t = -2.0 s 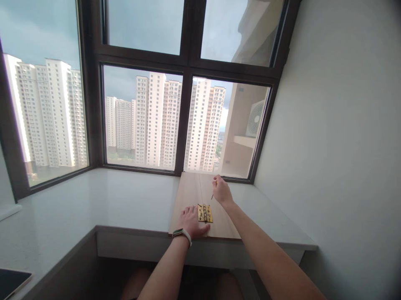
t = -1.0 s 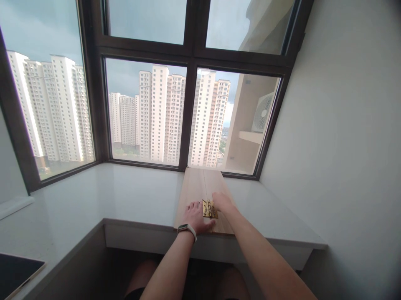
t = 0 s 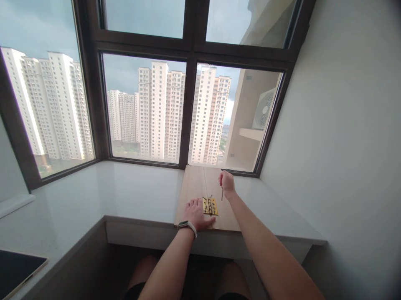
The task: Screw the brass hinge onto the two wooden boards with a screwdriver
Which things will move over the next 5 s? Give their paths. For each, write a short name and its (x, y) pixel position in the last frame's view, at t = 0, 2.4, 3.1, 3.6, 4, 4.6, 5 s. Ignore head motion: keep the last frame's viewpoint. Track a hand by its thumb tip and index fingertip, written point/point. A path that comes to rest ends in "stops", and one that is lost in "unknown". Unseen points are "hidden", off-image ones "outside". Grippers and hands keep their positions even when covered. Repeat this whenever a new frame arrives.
left hand: (215, 217)/(203, 199) (214, 217)/(205, 200) (219, 238)/(224, 226) (215, 232)/(222, 226) stops

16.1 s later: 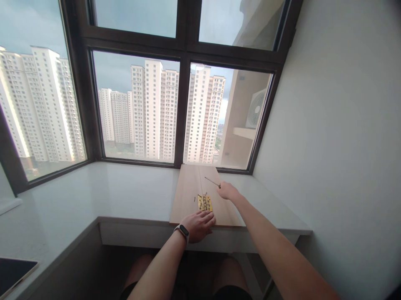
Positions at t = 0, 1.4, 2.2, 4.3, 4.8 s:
yellow and black screwdriver: hidden (209, 179) (206, 188) (201, 186) (201, 188)

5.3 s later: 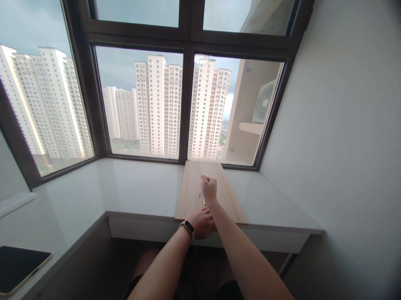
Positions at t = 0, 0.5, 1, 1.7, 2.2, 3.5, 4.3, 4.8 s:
right hand: (203, 176)/(205, 186) (199, 178)/(206, 181) (206, 187)/(207, 185) (209, 190)/(207, 188) (205, 189)/(208, 187) unknown

